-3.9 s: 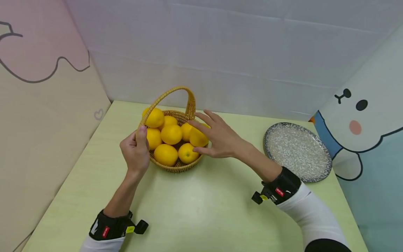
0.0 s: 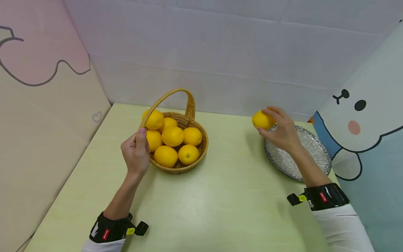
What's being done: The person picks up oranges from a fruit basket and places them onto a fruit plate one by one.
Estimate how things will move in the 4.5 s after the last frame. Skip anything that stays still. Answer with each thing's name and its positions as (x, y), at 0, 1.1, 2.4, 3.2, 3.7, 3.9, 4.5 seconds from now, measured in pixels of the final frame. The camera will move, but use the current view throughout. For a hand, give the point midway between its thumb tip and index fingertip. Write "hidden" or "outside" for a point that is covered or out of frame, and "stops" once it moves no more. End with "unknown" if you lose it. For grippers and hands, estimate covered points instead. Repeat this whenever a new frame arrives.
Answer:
yellow orange: (263, 120) (293, 122) (290, 126) (291, 128) (292, 129) (293, 129) (295, 131)
right hand: (261, 121) (292, 117) (288, 122) (288, 124) (286, 123) (286, 122) (280, 119)

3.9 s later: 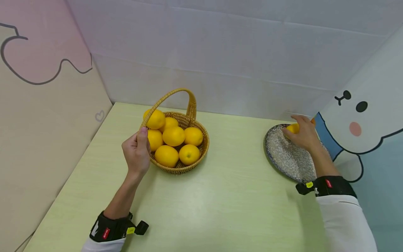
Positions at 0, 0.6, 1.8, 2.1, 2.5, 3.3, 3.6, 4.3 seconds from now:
right hand: (287, 123) (281, 120) (216, 127) (200, 130) (179, 134) (167, 140) stops

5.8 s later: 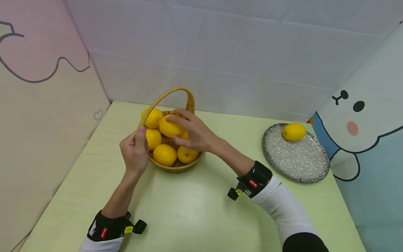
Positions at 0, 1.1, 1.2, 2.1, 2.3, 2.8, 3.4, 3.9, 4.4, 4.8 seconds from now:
yellow orange: (171, 126) (196, 121) (202, 121) (255, 124) (265, 126) (280, 127) (280, 129) (277, 133) stops
right hand: (169, 129) (193, 124) (199, 123) (254, 126) (263, 127) (279, 127) (278, 129) (275, 132) stops

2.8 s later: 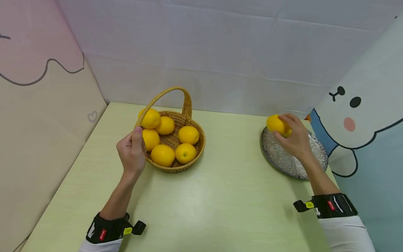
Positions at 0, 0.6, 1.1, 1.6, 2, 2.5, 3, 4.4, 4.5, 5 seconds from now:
right hand: (276, 125) (276, 127) (273, 130) (271, 132) (271, 132) (272, 133) (272, 133) (266, 129) (262, 129) (237, 128)

